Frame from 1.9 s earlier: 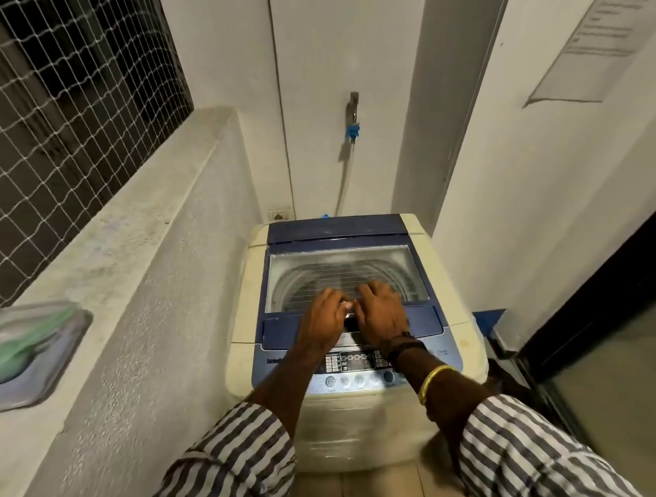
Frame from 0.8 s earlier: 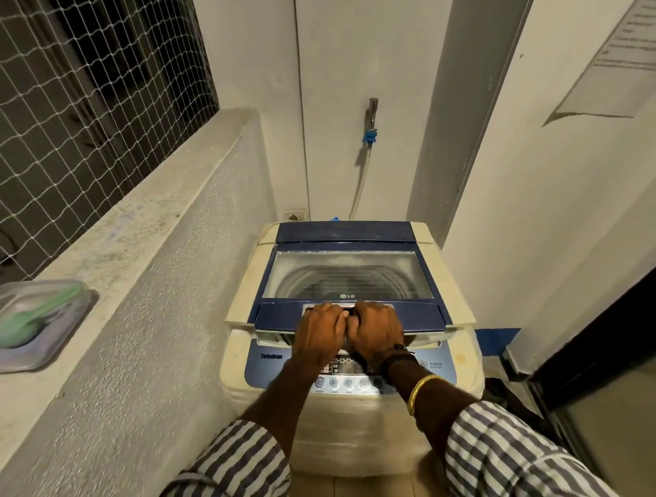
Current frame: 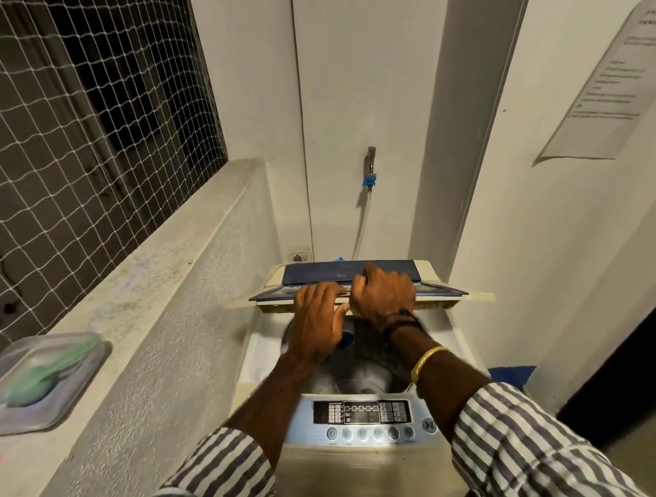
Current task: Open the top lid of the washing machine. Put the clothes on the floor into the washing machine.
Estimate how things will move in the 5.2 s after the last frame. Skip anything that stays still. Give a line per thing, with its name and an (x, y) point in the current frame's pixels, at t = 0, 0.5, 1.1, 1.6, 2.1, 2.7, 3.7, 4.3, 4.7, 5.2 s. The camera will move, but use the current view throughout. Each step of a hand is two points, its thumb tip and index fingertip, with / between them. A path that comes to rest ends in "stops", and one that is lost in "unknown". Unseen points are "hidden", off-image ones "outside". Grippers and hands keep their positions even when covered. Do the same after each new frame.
washing machine lid: (354, 291) (357, 274) (355, 268) (352, 258) (348, 251) (351, 247) (351, 242) stops
left hand: (343, 307)/(342, 291) (342, 273)/(322, 271) (331, 259)/(322, 253) (322, 234)/(307, 232) (325, 225)/(307, 213) (330, 222)/(311, 200) (332, 240)/(316, 219) (336, 267)/(333, 264) (341, 290)/(342, 293) (367, 315)/(370, 320)
right hand: (363, 273)/(369, 280) (365, 266)/(380, 252) (364, 251)/(395, 254) (375, 227)/(401, 228) (376, 227)/(396, 206) (369, 230)/(389, 200) (359, 247)/(372, 214) (353, 279)/(363, 248) (357, 297)/(370, 270) (380, 325)/(391, 297)

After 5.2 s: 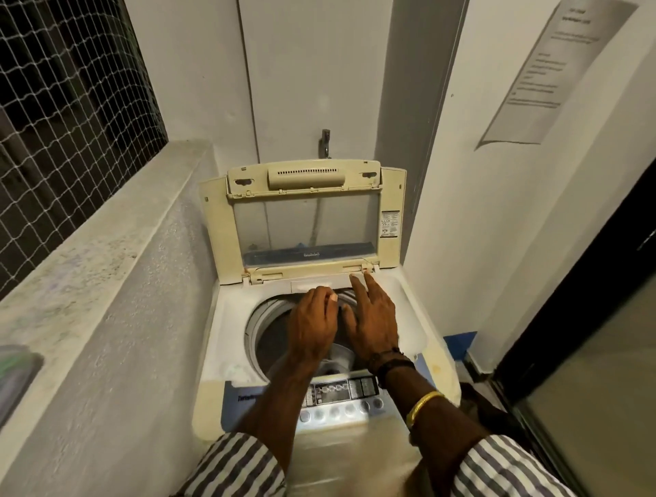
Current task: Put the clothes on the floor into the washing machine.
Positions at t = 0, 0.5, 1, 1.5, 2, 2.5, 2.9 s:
left hand: (332, 295)/(335, 300) (390, 325)/(392, 330) (444, 330)/(442, 329) (516, 381)/(513, 374) (519, 395)/(523, 397) (494, 434)/(491, 433) (492, 452)/(467, 427)
right hand: (344, 304)/(354, 277) (399, 340)/(410, 311) (451, 348)/(462, 330) (512, 386)/(522, 372) (561, 407)/(550, 413) (526, 432)/(512, 441) (511, 444)/(502, 451)

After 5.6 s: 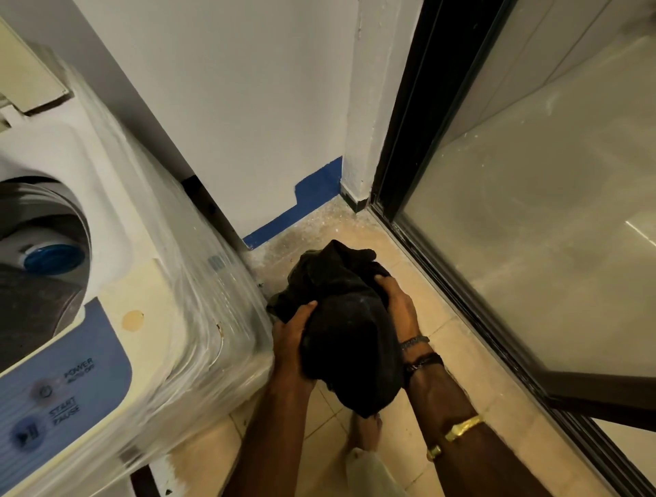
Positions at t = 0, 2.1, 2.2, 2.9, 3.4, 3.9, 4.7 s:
black garment: (346, 323) (5, 236) (18, 246) (72, 318) stops
left hand: (316, 304)/(312, 296) outside outside outside outside (202, 218)/(217, 211) (343, 298)/(322, 286)

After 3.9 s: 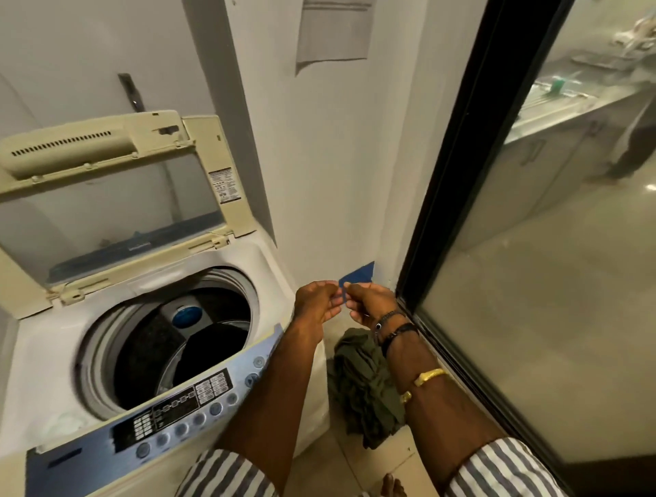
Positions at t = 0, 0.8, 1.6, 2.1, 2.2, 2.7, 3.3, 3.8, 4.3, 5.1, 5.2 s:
olive green cloth: (366, 387) (366, 387) (371, 371) (370, 371) (370, 373) (371, 369) (368, 374) (373, 377) (376, 380) (377, 383) (380, 384)
left hand: (334, 288)/(338, 286) (385, 347)/(369, 343) (380, 372)/(364, 374) (370, 371)/(371, 374) (371, 373)/(373, 376) (390, 375)/(387, 381) (376, 394)/(375, 392) (365, 345)/(373, 360) (363, 367)/(353, 368) (367, 365)/(356, 365) (373, 363)/(364, 361)
right hand: (345, 286)/(345, 289) (403, 349)/(403, 344) (378, 373)/(385, 372) (374, 380)/(378, 382) (386, 382)/(388, 384) (401, 390)/(397, 388) (372, 364)/(369, 359) (390, 367)/(379, 369) (408, 372)/(413, 368) (387, 365)/(408, 375) (392, 362)/(410, 376)

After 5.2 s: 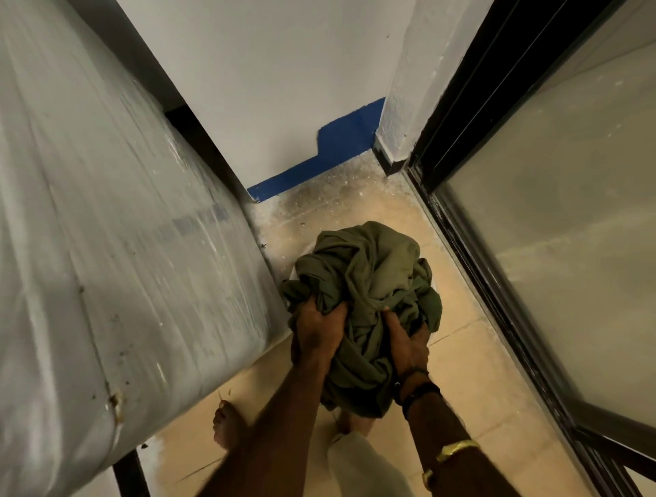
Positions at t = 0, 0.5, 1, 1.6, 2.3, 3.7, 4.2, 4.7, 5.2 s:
olive green cloth: (364, 305) (374, 293) (388, 281) (421, 227) outside outside outside outside outside
left hand: (350, 298)/(337, 287) (355, 301)/(347, 279) (385, 333)/(361, 293) unknown
right hand: (386, 305)/(413, 314) (412, 310)/(429, 316) (476, 334)/(496, 343) unknown

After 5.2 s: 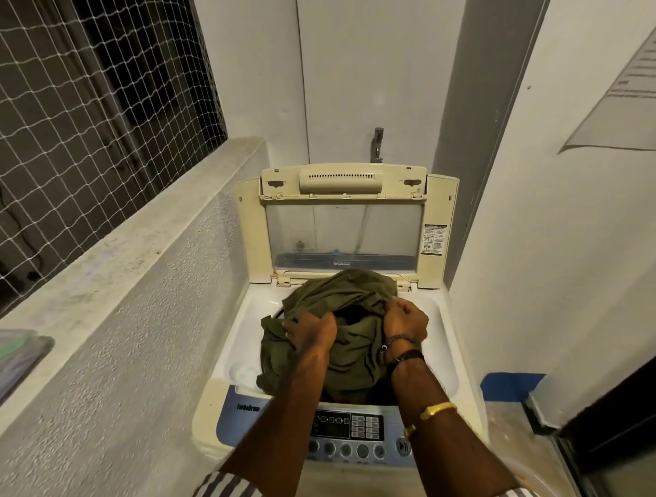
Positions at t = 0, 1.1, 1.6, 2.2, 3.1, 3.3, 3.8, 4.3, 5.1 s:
olive green cloth: (338, 336) (315, 359) (315, 359) (315, 359) (315, 359) (315, 359) (315, 359) (315, 359) hidden
left hand: (328, 312)/(305, 313) (349, 312)/(348, 308) (362, 333)/(369, 335) (450, 365)/(453, 368) (618, 438)/(619, 439) (625, 454)/(626, 454) outside/(578, 484) outside outside
right hand: (393, 303)/(389, 300) (353, 318)/(352, 310) (371, 337)/(368, 332) (452, 378)/(449, 375) (632, 452)/(636, 457) (641, 467)/(637, 468) outside outside outside

